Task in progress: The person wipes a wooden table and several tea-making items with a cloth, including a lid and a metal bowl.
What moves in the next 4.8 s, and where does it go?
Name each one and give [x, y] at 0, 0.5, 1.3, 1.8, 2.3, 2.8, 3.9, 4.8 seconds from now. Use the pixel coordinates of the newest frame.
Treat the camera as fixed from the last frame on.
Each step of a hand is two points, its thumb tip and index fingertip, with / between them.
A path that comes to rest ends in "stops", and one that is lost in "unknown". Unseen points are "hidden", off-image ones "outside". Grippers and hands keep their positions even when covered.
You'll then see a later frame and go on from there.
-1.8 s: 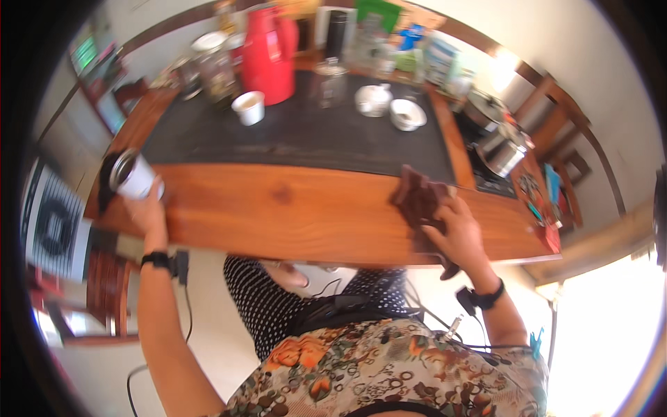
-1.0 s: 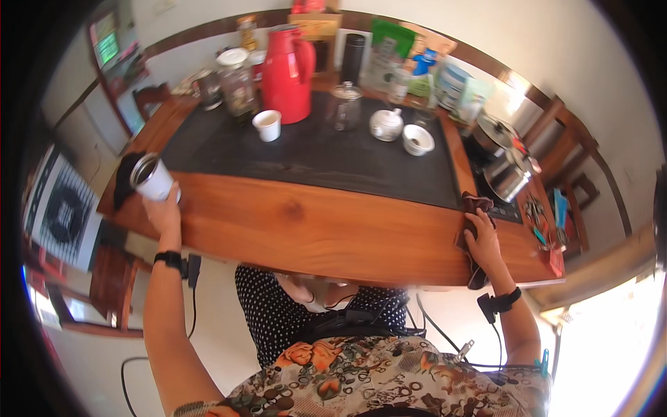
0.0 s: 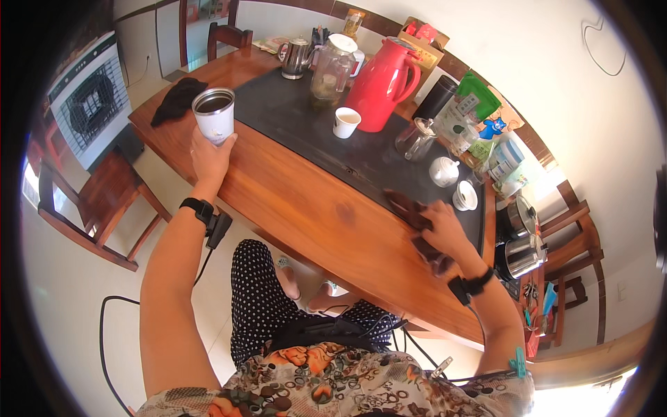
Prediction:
brown cloth: [419, 224] [346, 176] [372, 180] [434, 273] [283, 203] [353, 264] [220, 173] [180, 190]
white tumbler: [215, 116] [217, 114] [220, 113] [220, 110] [235, 105] [223, 115] stops
left hand: [234, 135]/[206, 123] [236, 134]/[209, 124] [241, 134]/[205, 119] [241, 128]/[206, 118] [255, 127]/[221, 116] [243, 131]/[202, 121] [226, 181]/[203, 167] [183, 148]/[178, 156]
right hand: [426, 231]/[423, 216] [341, 181]/[344, 165] [371, 206]/[370, 178] [434, 304]/[428, 282] [278, 244]/[259, 230] [376, 313]/[362, 300] [399, 270]/[401, 242] [389, 282]/[393, 247]

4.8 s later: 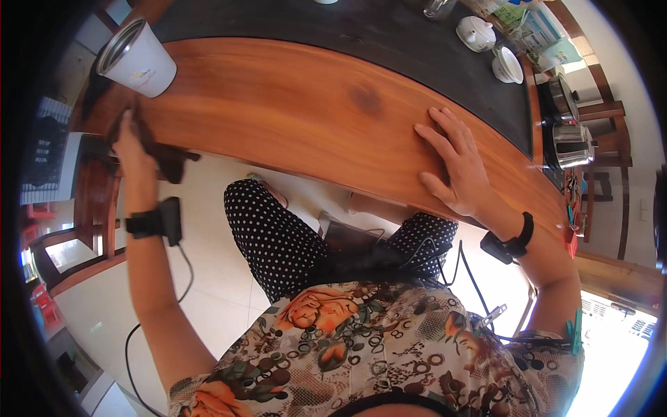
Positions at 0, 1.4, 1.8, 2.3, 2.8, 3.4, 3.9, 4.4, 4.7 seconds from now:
brown cloth: [151, 148] [402, 151] [525, 223] [519, 240] [526, 251] [523, 249] [521, 247] [489, 240] [464, 236]
left hand: [134, 107]/[136, 117] [277, 85]/[280, 69] [263, 79]/[266, 66] [262, 83]/[265, 64] [258, 83]/[263, 64] [252, 80]/[258, 60] [255, 81]/[261, 60] [272, 85]/[273, 62] [280, 85]/[278, 63]
right hand: [426, 175]/[424, 128] [400, 219]/[400, 204] [511, 249]/[514, 248] [519, 252]/[525, 247] [547, 257]/[550, 254] [536, 243]/[537, 232] [533, 248]/[533, 233] [537, 252]/[517, 226] [506, 233]/[466, 210]

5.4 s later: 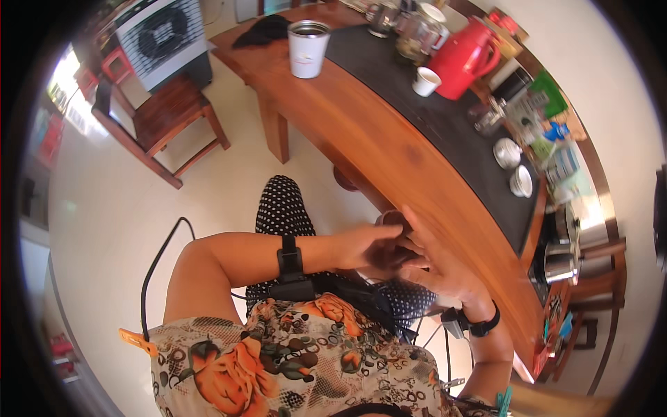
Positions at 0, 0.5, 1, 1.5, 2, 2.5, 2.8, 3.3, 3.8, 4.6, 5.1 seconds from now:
brown cloth: [390, 245] [339, 184] [251, 112] [400, 177] [371, 105] [458, 175] [446, 165] [420, 129] [420, 113] [478, 181] [439, 128]
left hand: [400, 227]/[419, 236] [335, 170]/[348, 172] [258, 107]/[264, 110] [411, 221]/[420, 188] [380, 113]/[377, 93] [468, 210]/[472, 187] [446, 168]/[446, 151] [370, 130]/[375, 97] [352, 131]/[347, 102] [342, 124]/[342, 98] [343, 130]/[343, 101]
right hand: [410, 269]/[416, 211] [463, 250]/[471, 222] [463, 255]/[471, 226] [458, 248]/[469, 220] [448, 251]/[462, 223] [446, 249]/[460, 222] [447, 250]/[460, 223] [441, 211]/[449, 176] [427, 131]/[443, 120] [477, 210]/[497, 198] [427, 136]/[446, 119]

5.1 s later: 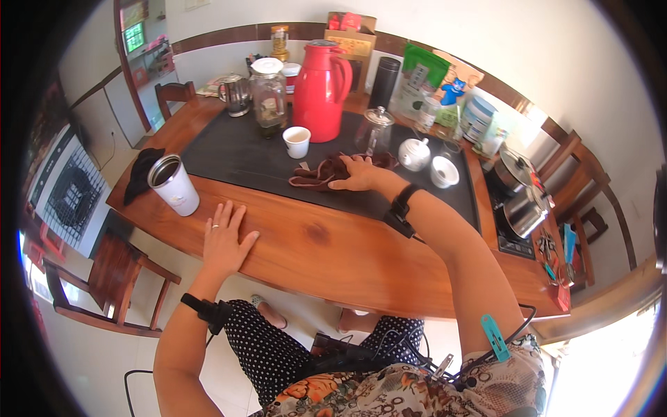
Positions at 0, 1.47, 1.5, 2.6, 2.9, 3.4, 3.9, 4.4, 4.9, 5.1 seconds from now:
brown cloth: [339, 171] [435, 205] stops
glass lid with black knob: [517, 168] [517, 168] [517, 168] [517, 168] [512, 159] [519, 158] [501, 138] [342, 237] [318, 238] [314, 244]
left hand: [254, 234]/[240, 207] [242, 237]/[233, 210] [243, 237]/[233, 210] [239, 240]/[232, 212] [239, 240]/[233, 211] [240, 241]/[234, 212] [245, 235]/[234, 208] [299, 216]/[301, 202] [279, 224]/[280, 209] [279, 229]/[280, 211]
right hand: [331, 188]/[342, 157] [491, 163]/[508, 150] [493, 165]/[508, 153] [501, 155]/[508, 149] [503, 154]/[507, 154] [512, 156]/[517, 159] [504, 136]/[501, 125] [337, 240]/[328, 219] [481, 161]/[497, 154] [491, 167]/[499, 163]

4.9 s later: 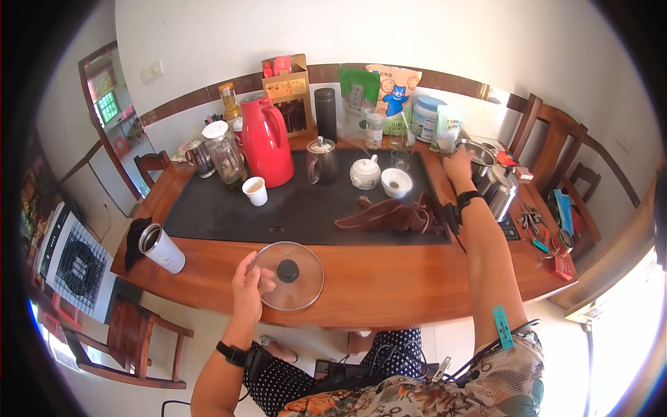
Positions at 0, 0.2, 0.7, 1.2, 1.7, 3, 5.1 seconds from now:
brown cloth: [394, 217] [394, 217] [394, 217] [394, 217] [394, 217] [387, 244] [380, 254]
glass lid with black knob: [287, 275] [283, 281] [287, 281] [262, 312] [245, 350] [325, 275] [330, 279]
metal bowl: [476, 158] [471, 158] [463, 139] [322, 233] [240, 255] [231, 252] [231, 252]
left hand: [252, 269]/[252, 255] [252, 274]/[251, 258] [258, 272]/[257, 255] [223, 308]/[234, 294] [208, 353]/[219, 347] [291, 270]/[302, 262] [297, 271]/[308, 262]
right hand: [439, 159]/[455, 147] [453, 161]/[462, 155] [459, 145]/[465, 143] [371, 248]/[369, 242] [271, 270]/[271, 260] [348, 263]/[333, 239] [361, 251]/[350, 239]

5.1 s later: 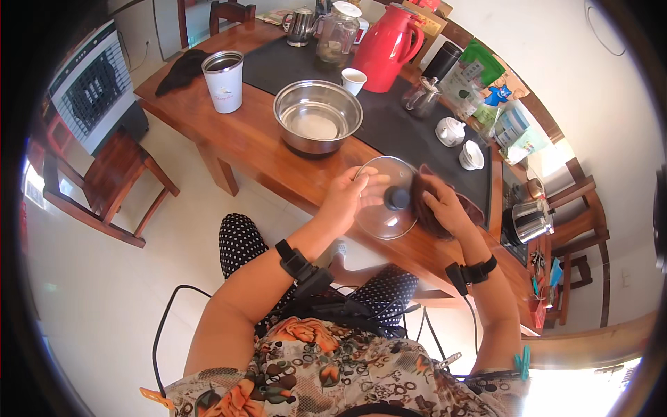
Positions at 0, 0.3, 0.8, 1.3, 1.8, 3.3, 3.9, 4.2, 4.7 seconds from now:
brown cloth: [436, 203] [407, 187] [414, 182] [410, 188] [431, 207] [436, 203] [431, 209] [431, 207] [412, 186]
glass lid with black knob: [391, 197] [393, 217] [388, 202] [390, 219] [390, 205] [394, 209] [389, 201] [391, 193] [391, 213]
left hand: [366, 173]/[377, 171] [373, 182]/[384, 179] [362, 171]/[377, 173] [369, 179]/[382, 182] [362, 173]/[375, 176] [381, 198]/[387, 194] [369, 180]/[376, 181] [366, 175]/[375, 177] [382, 192]/[389, 190]
right hand: [423, 190]/[418, 174] [384, 190]/[373, 168] [406, 208]/[404, 170] [382, 190]/[375, 154] [414, 192]/[409, 188] [411, 189]/[413, 182] [401, 194]/[403, 175] [411, 189]/[414, 166] [389, 191]/[373, 170]

